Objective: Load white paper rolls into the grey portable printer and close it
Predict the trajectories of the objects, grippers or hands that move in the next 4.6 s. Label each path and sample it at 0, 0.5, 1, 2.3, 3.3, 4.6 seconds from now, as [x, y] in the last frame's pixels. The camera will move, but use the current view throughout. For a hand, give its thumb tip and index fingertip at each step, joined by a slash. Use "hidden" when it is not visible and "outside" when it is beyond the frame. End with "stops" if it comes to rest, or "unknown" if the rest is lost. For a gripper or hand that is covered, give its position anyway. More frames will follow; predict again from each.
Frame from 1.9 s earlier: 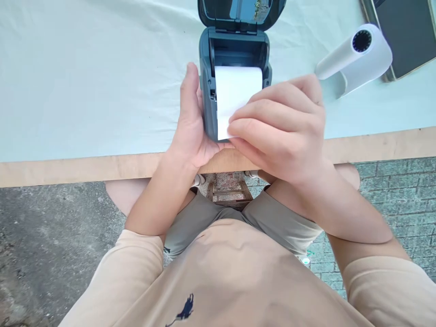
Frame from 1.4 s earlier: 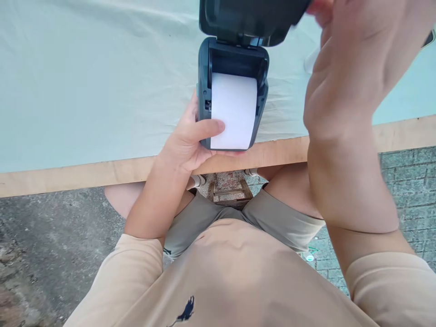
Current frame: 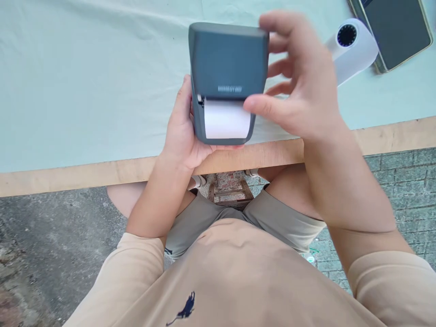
grey portable printer: [227, 86] [232, 85] [222, 83] [214, 77] [216, 78] [220, 79]
white paper roll with small core: [227, 118] [234, 90] [282, 40] [282, 74] stops
white paper roll with large black core: [344, 44] [344, 44] [344, 44] [344, 44] [389, 24] [310, 65]
left hand: [204, 70]/[240, 76] [209, 68]/[245, 71] [198, 61]/[240, 73] [187, 58]/[234, 69] [193, 56]/[239, 69] [192, 60]/[245, 68]
right hand: [246, 94]/[256, 35] [250, 102]/[231, 72] [281, 86]/[265, 49] [372, 18]/outside [408, 30]/outside [321, 61]/[324, 15]

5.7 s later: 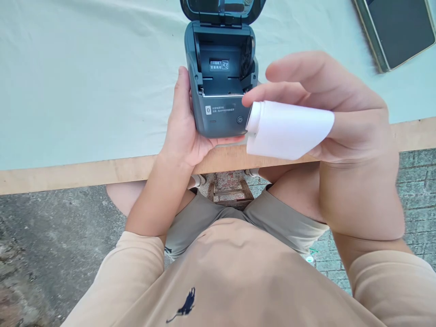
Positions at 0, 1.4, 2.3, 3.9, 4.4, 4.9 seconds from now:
grey portable printer: [221, 77] [203, 69] [238, 89] [229, 78] stops
white paper roll with large black core: [286, 127] [308, 101] [305, 92] hidden [297, 130] [298, 123]
left hand: [195, 56]/[240, 61] [160, 57]/[236, 59] [198, 74]/[247, 82] [188, 68]/[245, 75] [189, 70]/[245, 74] [189, 66]/[242, 73]
right hand: [290, 122]/[276, 74] [315, 128]/[311, 64] [301, 113]/[291, 59] unknown

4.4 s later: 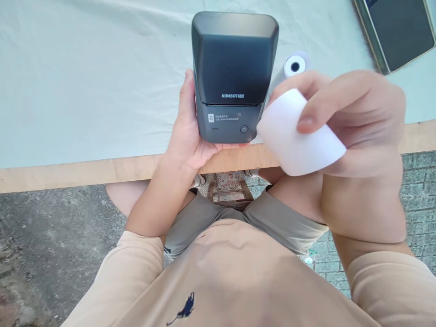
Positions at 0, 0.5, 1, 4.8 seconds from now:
white paper roll with large black core: [298, 132] [299, 124] [284, 144] [237, 82]
right hand: [298, 160]/[295, 138] [297, 154]/[320, 120] [299, 173]/[315, 103] [270, 43]/[250, 58]

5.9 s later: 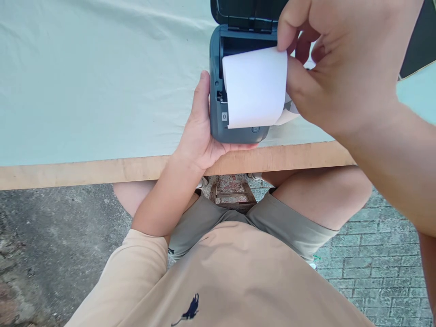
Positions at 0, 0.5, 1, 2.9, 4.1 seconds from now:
grey portable printer: [243, 82] [247, 81] [248, 82] [251, 86] [247, 87]
white paper roll with large black core: [255, 80] [264, 74] [253, 84] [252, 119] [251, 120]
left hand: [207, 64]/[256, 80] [210, 68]/[258, 79] [212, 66]/[258, 79] [239, 114]/[243, 100] [213, 67]/[253, 76]
right hand: [294, 61]/[261, 53] [307, 66]/[284, 56] [314, 68]/[280, 51] unknown

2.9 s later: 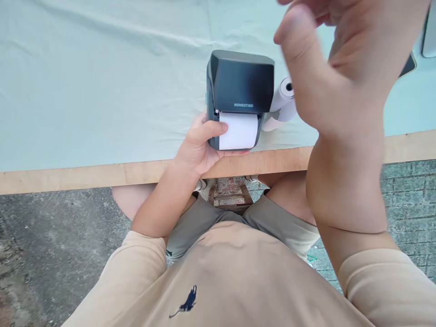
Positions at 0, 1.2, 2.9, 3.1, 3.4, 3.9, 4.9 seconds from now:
white paper roll with small core: [283, 95] [283, 95] [283, 95] [283, 95] [283, 95] [283, 95] [264, 73]
white paper roll with large black core: [238, 130] [238, 131] [271, 64] [408, 17] [365, 28] [326, 65] [326, 65]
left hand: [229, 124]/[234, 111] [205, 84]/[242, 90] [210, 84]/[243, 94] [206, 83]/[247, 93] [205, 83]/[248, 92] [205, 82]/[250, 90] [206, 81]/[244, 98]

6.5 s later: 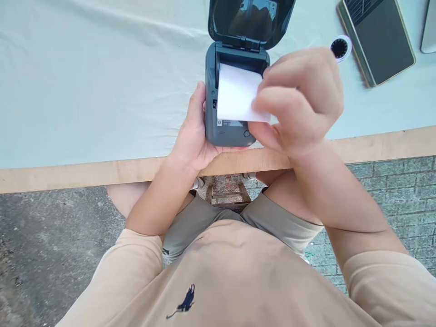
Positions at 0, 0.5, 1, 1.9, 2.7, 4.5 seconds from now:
white paper roll with small core: [240, 90] [238, 96] [240, 127] [238, 132] [242, 95] [287, 86]
left hand: [202, 77]/[243, 87] [231, 114]/[233, 95] [238, 126]/[236, 102] [201, 74]/[247, 76] [207, 77]/[234, 82] [205, 74]/[241, 78]
right hand: [251, 112]/[248, 107] [258, 114]/[259, 103] [276, 32]/[261, 40] [242, 94]/[250, 57] [295, 0]/[304, 44] [340, 60]/[363, 10]

